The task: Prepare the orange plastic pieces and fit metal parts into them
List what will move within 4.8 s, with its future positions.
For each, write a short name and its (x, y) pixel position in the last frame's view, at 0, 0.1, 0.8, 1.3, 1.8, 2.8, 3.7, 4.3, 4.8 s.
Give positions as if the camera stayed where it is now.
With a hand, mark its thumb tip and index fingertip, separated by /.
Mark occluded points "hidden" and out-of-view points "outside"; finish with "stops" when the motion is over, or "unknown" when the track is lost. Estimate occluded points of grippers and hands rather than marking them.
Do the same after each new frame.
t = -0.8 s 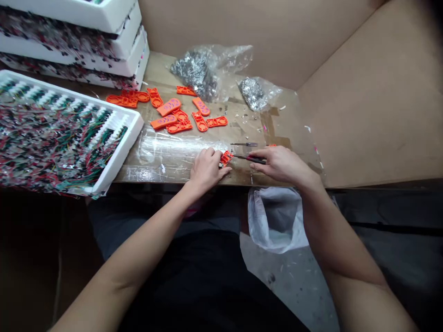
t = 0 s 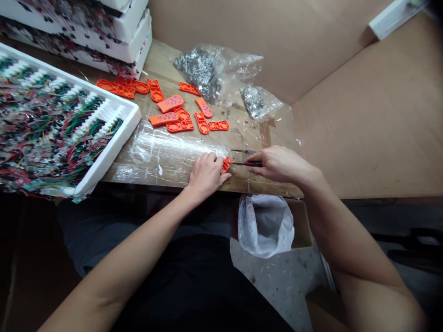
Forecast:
left hand: (228, 175)/(220, 167) (228, 176)/(220, 167) (227, 175)/(220, 167) (227, 174)/(221, 167) (226, 174)/(220, 167) (227, 172)/(221, 165) (227, 172)/(220, 167) (229, 174)/(230, 164) (229, 173)/(230, 166)
right hand: (250, 169)/(247, 164) (249, 169)/(247, 164) (252, 166)/(247, 163) (250, 168)/(246, 164) (251, 173)/(245, 166) (246, 177)/(243, 169) (253, 175)/(249, 172) (252, 174)/(248, 171) (261, 176)/(254, 162)

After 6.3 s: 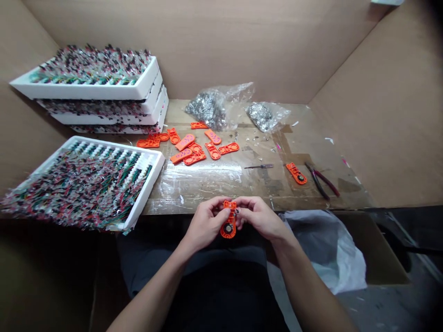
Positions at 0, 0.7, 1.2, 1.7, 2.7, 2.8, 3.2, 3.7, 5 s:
orange plastic piece with round black insert: (229, 219) (233, 228) (232, 221) (229, 219) (227, 222) (227, 222) (230, 225) (233, 226) (235, 223)
left hand: (232, 209)/(234, 200) (233, 224)/(238, 216) (232, 209)/(229, 207) (231, 211)/(225, 211) (235, 219)/(233, 216) (236, 219)/(229, 212) (235, 220)/(228, 212) (235, 221)/(231, 217) (237, 217)/(228, 213)
right hand: (231, 212)/(226, 209) (232, 227)/(232, 223) (234, 221)/(235, 207) (235, 216)/(234, 221) (236, 217)/(234, 222) (236, 218)/(233, 222) (237, 220)/(232, 223) (237, 220)/(233, 224) (239, 224)/(237, 225)

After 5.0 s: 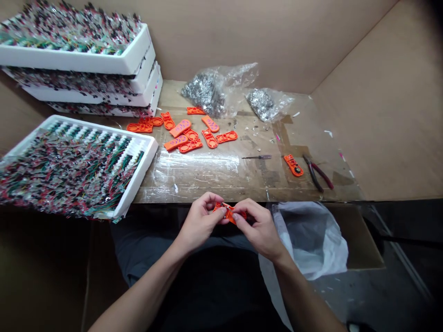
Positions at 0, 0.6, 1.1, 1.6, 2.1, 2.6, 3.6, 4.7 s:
left hand: (233, 207)/(224, 203) (231, 212)/(227, 208) (229, 206)/(221, 201) (225, 206)/(215, 204) (227, 206)/(223, 201) (235, 215)/(230, 193) (239, 217)/(238, 197) (231, 215)/(231, 195)
right hand: (234, 214)/(232, 215) (233, 206)/(234, 211) (232, 212)/(226, 212) (225, 224)/(220, 214) (228, 218)/(231, 201) (235, 221)/(239, 204) (239, 206)/(236, 203) (233, 219)/(227, 205)

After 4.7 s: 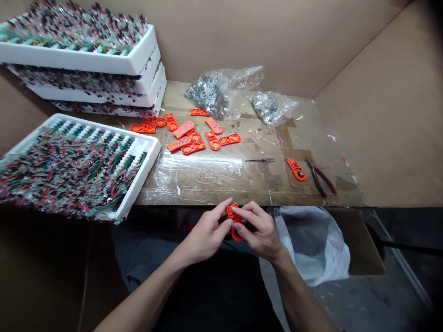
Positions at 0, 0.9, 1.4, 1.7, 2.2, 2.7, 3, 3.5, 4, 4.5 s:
orange plastic piece with round black insert: (235, 222) (253, 222) (305, 244) hidden hidden hidden hidden hidden hidden hidden
orange plastic shell piece: (179, 144) (179, 144) (179, 144) (179, 144) (180, 140) (206, 166) (212, 175) (219, 173) (217, 175) (217, 177)
left hand: (234, 219)/(234, 198) (245, 224)/(248, 209) (239, 235)/(245, 220) (125, 178)/(129, 176) (175, 150)/(179, 147) (198, 164)/(199, 169) (204, 175)/(208, 177) (207, 168)/(212, 166) (208, 165)/(211, 167) (206, 165)/(209, 169)
right hand: (236, 223)/(231, 209) (239, 232)/(237, 205) unknown

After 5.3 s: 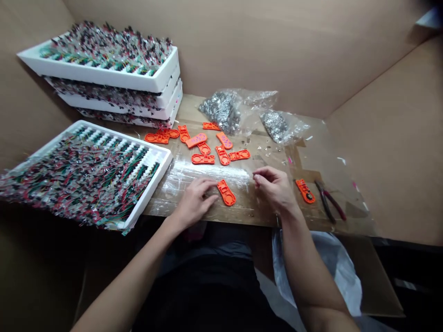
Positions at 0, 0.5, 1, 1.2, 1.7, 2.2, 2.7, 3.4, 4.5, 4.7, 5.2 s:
orange plastic shell piece: (226, 193) (234, 193) (237, 197) (237, 197) (238, 196) (239, 196) (239, 197) (235, 208) (241, 198) (242, 202) (240, 198)
small metal part: (253, 176) (241, 195) (248, 195) (250, 197) (247, 195) (247, 195) (243, 192) (260, 196) (247, 198) hidden hidden
left hand: (217, 195)/(220, 185) (229, 207)/(231, 174) (237, 209)/(239, 171) (236, 212)/(238, 173) (236, 209)/(238, 172) (236, 210)/(238, 173) (237, 209)/(237, 174) (234, 210)/(243, 192) (241, 211)/(239, 179) (242, 212)/(239, 187) (237, 206)/(235, 196)
right hand: (254, 176)/(253, 175) (242, 198)/(241, 193) (249, 195)/(250, 192) (252, 197)/(253, 193) (248, 198)/(247, 193) (247, 199)/(248, 194) (243, 193)/(241, 194) (263, 199)/(260, 196) (247, 199)/(248, 198) (243, 197)/(243, 199) (240, 200)/(243, 205)

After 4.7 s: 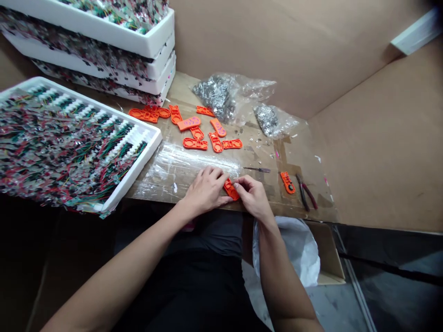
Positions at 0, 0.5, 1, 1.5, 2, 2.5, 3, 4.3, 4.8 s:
left hand: (231, 198)/(230, 175) (227, 193)/(225, 183) (223, 185)/(224, 183) (223, 185)/(223, 183) stops
right hand: (234, 184)/(233, 186) (230, 187)/(233, 192) (229, 189)/(230, 194) (228, 190)/(229, 195) (229, 191)/(228, 196) (262, 161)/(262, 163) (255, 166)/(254, 167) (233, 183)/(235, 188) (233, 185)/(231, 190)

